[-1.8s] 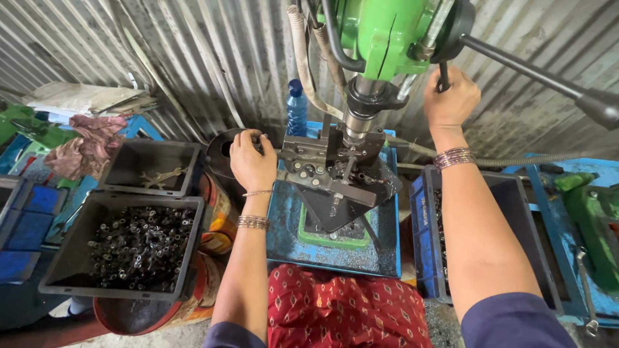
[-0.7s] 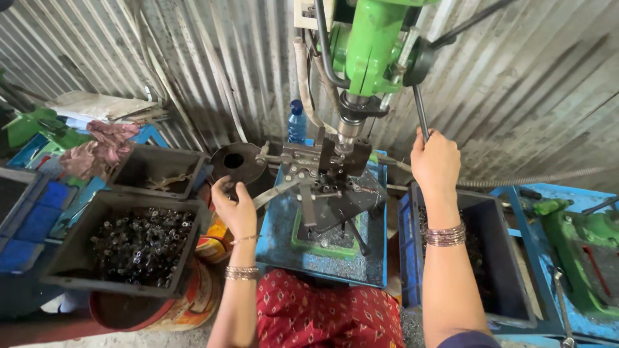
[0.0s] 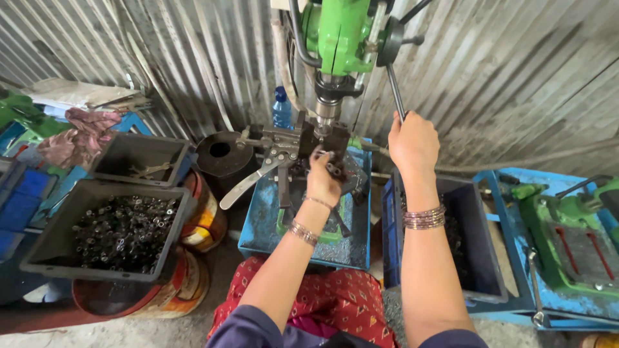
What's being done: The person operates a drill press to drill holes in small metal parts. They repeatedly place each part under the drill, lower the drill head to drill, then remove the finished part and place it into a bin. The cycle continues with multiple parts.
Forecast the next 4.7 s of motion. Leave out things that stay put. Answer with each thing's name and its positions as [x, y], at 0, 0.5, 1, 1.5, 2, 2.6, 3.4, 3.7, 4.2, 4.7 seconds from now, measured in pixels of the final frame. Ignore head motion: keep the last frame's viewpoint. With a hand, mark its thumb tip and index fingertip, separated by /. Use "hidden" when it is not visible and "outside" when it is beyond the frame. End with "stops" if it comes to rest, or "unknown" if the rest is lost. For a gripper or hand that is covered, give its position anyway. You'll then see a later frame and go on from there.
three-spoke drill press feed handle: [393, 44] [394, 83] [392, 96] [384, 86] [382, 82] [381, 50] [384, 48] [385, 46] [391, 48] [394, 48]
metal toggle clamp lever: [247, 185] [247, 185] [247, 185] [247, 185] [247, 185] [247, 185] [250, 159] [253, 153] stops
small dark metal part: [332, 166] [214, 241] hidden hidden hidden hidden hidden hidden hidden hidden
small dark metal part: hidden hidden hidden hidden hidden [304, 152] [316, 144] stops
left hand: [331, 152]/[324, 142] [221, 240]/[224, 232] [261, 222]/[262, 215] [306, 188]/[303, 176] [307, 197]/[303, 188] [307, 145]/[295, 135] [248, 142]/[231, 116] [258, 141]/[254, 117] stops
right hand: [398, 113]/[403, 126] [396, 115]/[406, 127] [392, 119]/[396, 126] [385, 117]/[393, 130] [385, 117]/[391, 129] [384, 116]/[389, 129] [385, 115]/[390, 127] [383, 110]/[388, 116] [387, 91]/[389, 92] [389, 86]/[390, 90]

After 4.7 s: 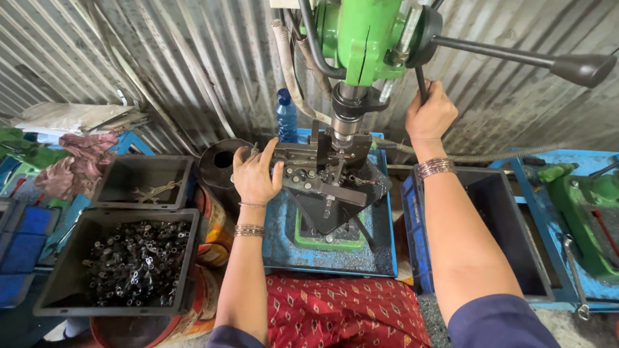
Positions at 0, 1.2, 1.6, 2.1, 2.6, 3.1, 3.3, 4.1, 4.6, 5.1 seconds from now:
three-spoke drill press feed handle: [427, 39] [427, 44] [428, 45] [432, 42] [429, 41] [430, 30] [430, 32] [431, 47] [455, 91] [431, 33]
metal toggle clamp lever: [280, 177] [284, 177] [285, 177] [285, 176] [287, 172] [269, 214] stops
left hand: [282, 160]/[275, 137] [284, 159]/[279, 138] [285, 159]/[279, 138] [286, 159]/[280, 139] [288, 154]/[282, 134] [280, 177]/[256, 169] [332, 172]/[340, 160] [321, 232]/[319, 208] [248, 242]/[232, 217] [437, 157]/[471, 107]
right hand: [424, 83]/[425, 88] [426, 79]/[427, 82] [428, 76]/[428, 80] [427, 75]/[428, 74] [430, 53]/[431, 49] [432, 110]/[439, 107] [438, 119]/[444, 126] [442, 112]/[454, 126] [450, 104]/[457, 110] [439, 120]/[443, 119]

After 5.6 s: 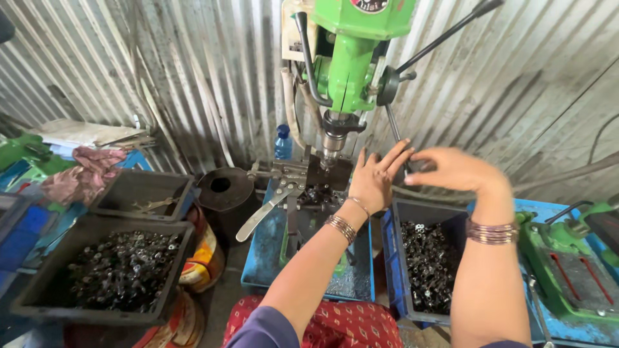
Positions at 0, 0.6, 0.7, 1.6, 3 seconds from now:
left hand: [386, 185]/[411, 145] [375, 186]/[403, 152] [379, 183]/[402, 148] [415, 149]/[427, 113] [425, 148]/[434, 108]
right hand: [409, 180]/[414, 157] [498, 42]/[482, 48] [495, 56]/[480, 62] [486, 110]/[476, 101] [455, 6]/outside

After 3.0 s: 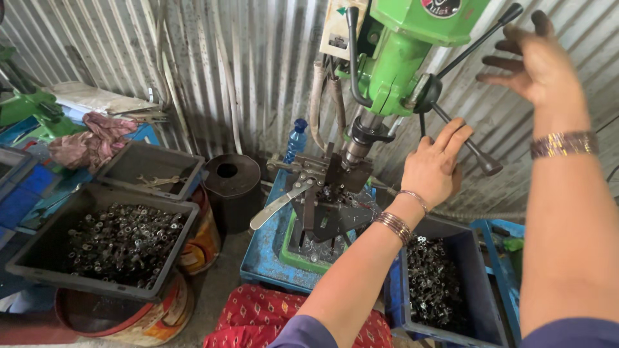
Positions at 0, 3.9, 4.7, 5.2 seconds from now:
metal toggle clamp lever: [277, 205] [286, 183] stops
left hand: [452, 167]/[470, 129] [285, 171]/[288, 162] [283, 172]/[285, 166] [281, 173]/[285, 166]

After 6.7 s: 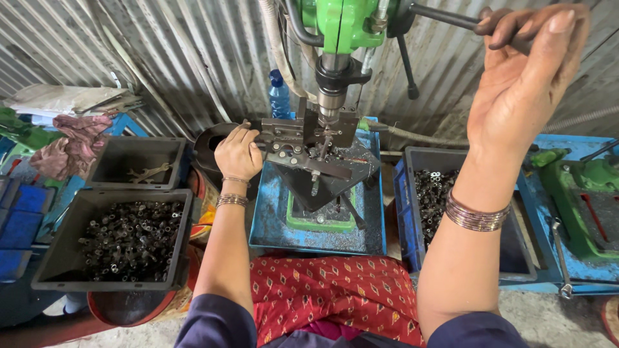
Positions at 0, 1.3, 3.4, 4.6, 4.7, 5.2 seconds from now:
metal toggle clamp lever: [260, 152] [260, 153] [250, 188] stops
left hand: [254, 142]/[257, 133] [254, 143]/[257, 133] [297, 187]/[293, 170] [325, 136]/[322, 139] [322, 131]/[318, 132] [329, 127]/[329, 129]
right hand: [557, 27]/[526, 40] [547, 54]/[513, 72] unknown

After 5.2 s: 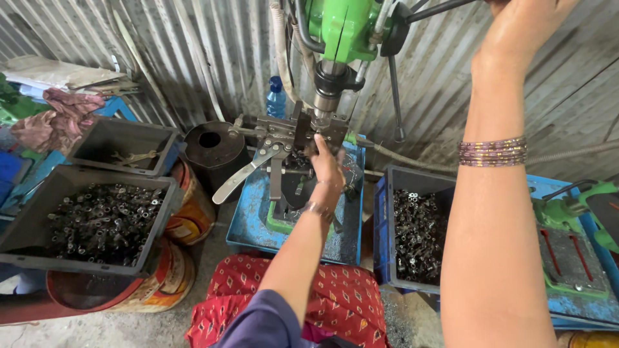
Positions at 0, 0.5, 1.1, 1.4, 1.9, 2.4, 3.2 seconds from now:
metal toggle clamp lever: [239, 178] [256, 148] stops
left hand: [320, 131]/[319, 134] [257, 140]/[238, 120] [262, 139]/[252, 127] stops

